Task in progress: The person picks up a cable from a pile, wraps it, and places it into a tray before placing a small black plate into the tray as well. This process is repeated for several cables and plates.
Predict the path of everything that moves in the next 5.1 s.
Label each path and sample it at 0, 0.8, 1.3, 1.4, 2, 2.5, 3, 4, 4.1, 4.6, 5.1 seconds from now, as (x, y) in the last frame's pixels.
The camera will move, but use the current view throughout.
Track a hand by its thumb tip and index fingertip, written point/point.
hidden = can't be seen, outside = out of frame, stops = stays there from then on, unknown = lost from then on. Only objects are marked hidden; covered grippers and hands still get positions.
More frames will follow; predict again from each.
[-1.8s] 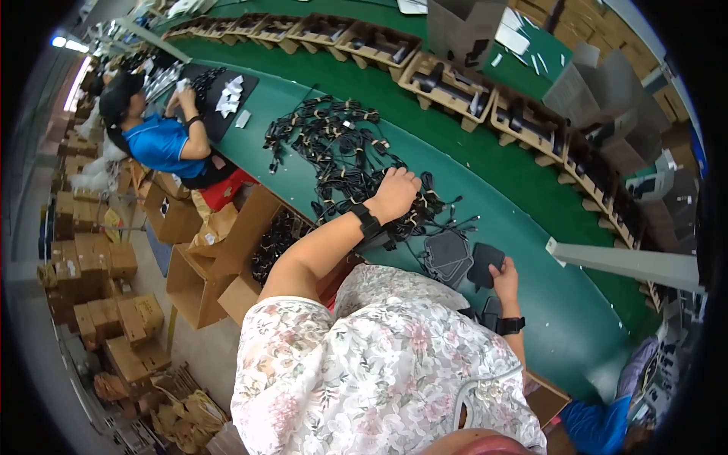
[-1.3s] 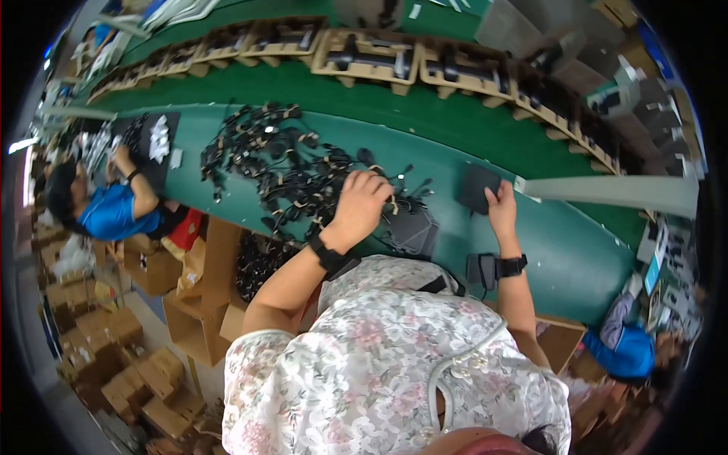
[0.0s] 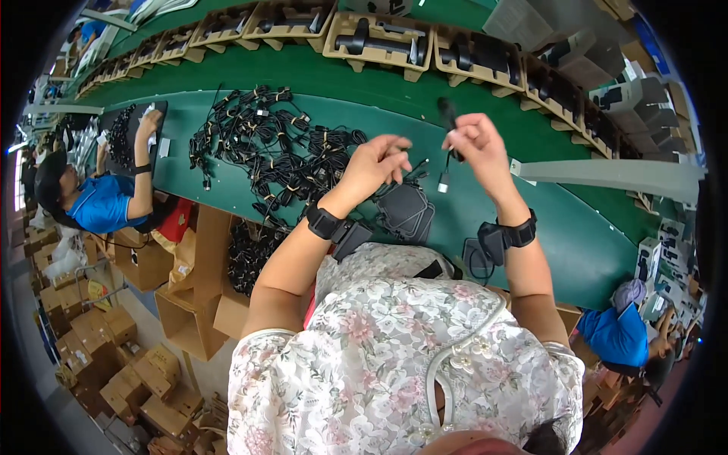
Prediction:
small black square plate: (402, 206) (402, 206) (402, 206) (402, 206) (402, 206) (402, 206) (410, 194) (443, 76) (469, 62) (453, 57) (458, 69)
bundled black USB cable: (452, 127) (486, 151) (569, 90) (567, 90) hidden hidden hidden hidden hidden hidden hidden
left hand: (409, 152)/(410, 143) (426, 167)/(432, 169) (393, 184)/(396, 184) (393, 187)/(396, 187) (389, 190)/(393, 188) (393, 212)/(390, 197) (407, 231)/(405, 188) (404, 155)/(401, 145) (394, 171)/(391, 161) (321, 144)/(319, 132) (351, 158)/(349, 141)
right hand: (442, 146)/(441, 132) (494, 164)/(492, 147) (569, 90)/(574, 94) (572, 91)/(577, 95) (563, 88)/(570, 89) (560, 82)/(572, 85) (574, 86)/(577, 86) (474, 76)/(475, 80) (491, 59)/(494, 59) (471, 53)/(480, 46) (366, 148)/(375, 135)

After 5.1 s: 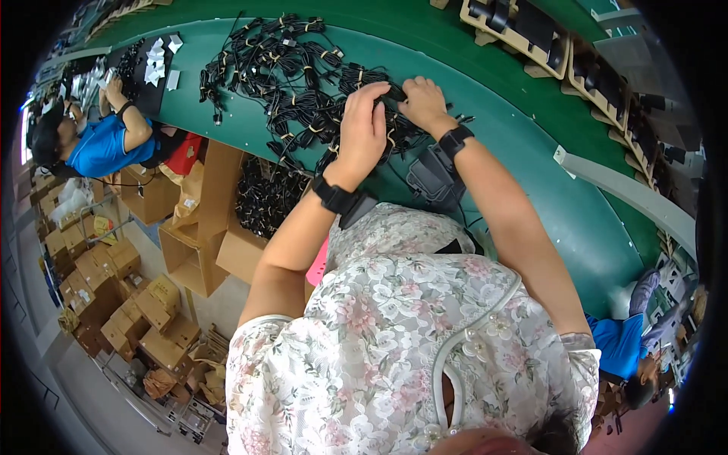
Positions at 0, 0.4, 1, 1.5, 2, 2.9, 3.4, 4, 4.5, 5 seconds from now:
small black square plate: (431, 174) (431, 174) (431, 174) (431, 174) (431, 174) (431, 166) (428, 172) (503, 4) outside (534, 3)
bundled black USB cable: (394, 93) (451, 113) (460, 165) (570, 108) (601, 80) hidden hidden hidden hidden hidden
left hand: (382, 107)/(383, 88) (409, 106)/(409, 95) (469, 150)/(470, 158) (454, 142)/(456, 134) (429, 159)/(428, 145) (420, 185)/(416, 147) (418, 165)/(424, 144) (401, 148)/(397, 122) (381, 139)/(375, 119) (398, 153)/(401, 144)
right hand: (398, 97)/(410, 84) (457, 110)/(453, 108) (475, 151)/(487, 125) (564, 110)/(568, 102) (603, 74)/(601, 85) (585, 64)/(590, 60) (434, 164)/(431, 148) (518, 11)/(517, 10) (518, 7)/(527, 9) (377, 81)/(382, 70)

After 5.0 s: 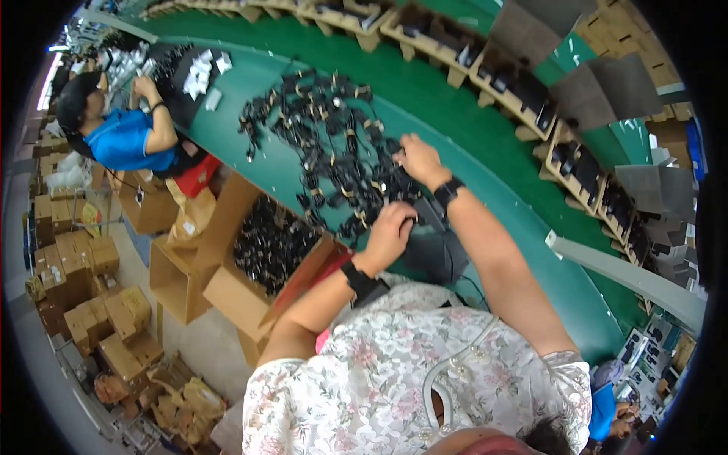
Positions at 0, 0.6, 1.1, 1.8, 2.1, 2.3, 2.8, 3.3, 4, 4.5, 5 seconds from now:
small black square plate: (427, 250) (427, 250) (427, 250) (427, 250) (427, 250) (422, 247) (437, 230) (449, 215) (499, 63) (521, 82) (521, 82)
bundled black USB cable: (395, 151) (473, 213) (567, 193) (574, 137) (571, 135) hidden hidden hidden hidden hidden hidden
left hand: (410, 223)/(414, 216) (457, 197)/(464, 204) (469, 231)/(477, 221) (416, 228)/(418, 217) (416, 242)/(418, 225) (411, 249)/(418, 227) (428, 223)/(425, 215) (454, 205)/(452, 195) (378, 208)/(380, 196) (356, 123)/(358, 111) (389, 158)/(390, 145)
right hand: (400, 156)/(405, 146) (475, 203)/(472, 202) (559, 189)/(561, 187) (562, 139)/(565, 140) (566, 136)/(572, 137) (569, 133)/(575, 128) (492, 199)/(484, 194) (451, 217)/(445, 206) (519, 58)/(520, 62) (507, 92)/(528, 84) (466, 191)/(472, 179)

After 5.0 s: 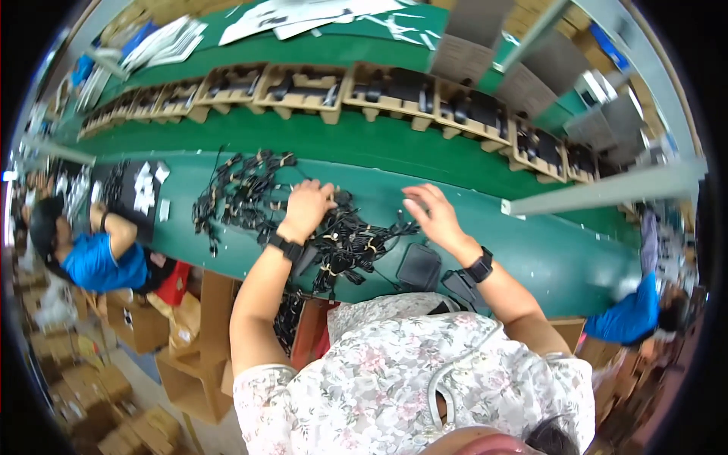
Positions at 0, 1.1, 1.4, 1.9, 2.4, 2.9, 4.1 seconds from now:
bundled black USB cable: hidden (406, 258) (418, 232) (481, 113) (473, 91) hidden hidden
left hand: (331, 206)/(328, 195) (417, 247)/(415, 261) (417, 240)/(414, 234) (386, 251)/(381, 235) (383, 262)/(376, 248) (389, 275)/(384, 261) (360, 253)/(362, 244)
right hand: (406, 205)/(407, 192) (423, 260)/(413, 238) (433, 242)/(431, 228) (488, 106)/(484, 116) (470, 90)/(476, 88) (480, 101)/(483, 95) (398, 239)/(396, 225)

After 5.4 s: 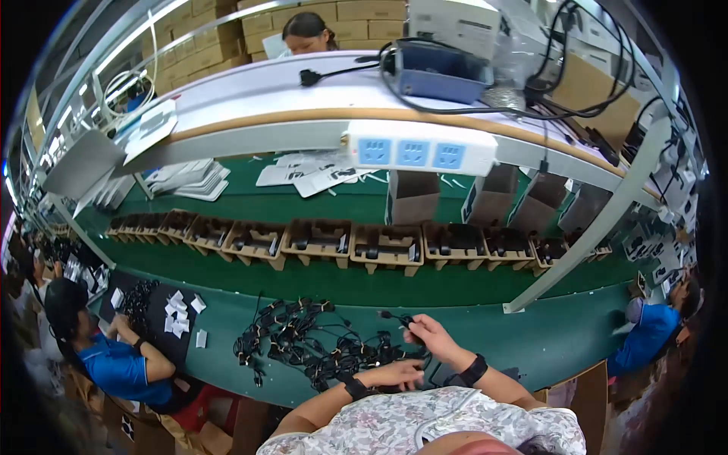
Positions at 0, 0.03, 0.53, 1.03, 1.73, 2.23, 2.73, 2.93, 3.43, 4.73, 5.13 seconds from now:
small black square plate: (429, 375) (429, 375) (429, 375) (429, 375) (429, 375) (429, 375) (429, 375) (429, 375) (425, 371) (433, 243) (432, 246)
bundled black USB cable: (412, 331) (411, 329) (416, 327) (435, 304) (437, 231) (435, 236) (438, 243) hidden hidden hidden hidden
left hand: (418, 369)/(423, 368) (419, 365)/(424, 363) (405, 336)/(405, 341) (405, 356)/(406, 348) (366, 373)/(365, 367) (365, 371)/(365, 365) (362, 373)/(363, 368) (363, 371)/(363, 366) (372, 369)/(374, 364) (341, 368)/(343, 365) (313, 318)/(311, 312)
right hand: (413, 326)/(412, 321) (413, 324)/(411, 321) (424, 330)/(418, 327) (435, 310)/(435, 302) (436, 238)/(436, 229) (430, 239)/(435, 231) (439, 244)/(437, 239) (439, 244)/(438, 238) (437, 379)/(428, 353) (435, 244)/(447, 237) (424, 324)/(426, 317)

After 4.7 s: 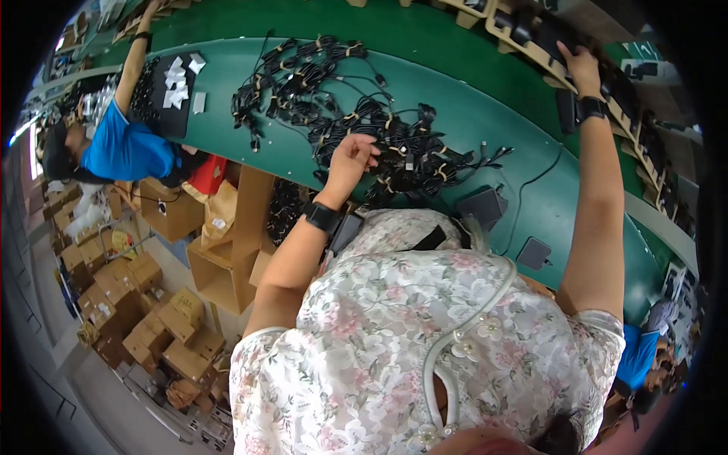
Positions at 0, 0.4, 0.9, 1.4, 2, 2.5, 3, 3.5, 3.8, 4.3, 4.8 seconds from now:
bundled black USB cable: (349, 50) (347, 54) (373, 77) (439, 127) (436, 124) (475, 138) (482, 130) (484, 127) (479, 125) (454, 146) (538, 99)
left hand: (368, 146)/(371, 141) (346, 66)/(346, 57) (372, 83)/(368, 73) (432, 131)/(431, 112) (447, 135)/(451, 146) (442, 136)/(444, 137) (442, 122)/(438, 113) (432, 117)/(430, 108) (430, 109)/(434, 101) (447, 138)/(448, 147) (440, 104)/(444, 97)
right hand: (555, 43)/(572, 46) (499, 129)/(506, 123) (480, 167)/(481, 161) (446, 124)/(446, 110) (455, 118)/(451, 115) (489, 116)/(469, 103) (500, 110)/(474, 104) (504, 110)/(480, 100) (498, 107)/(481, 101) (466, 152)/(453, 121) (540, 116)/(548, 97)

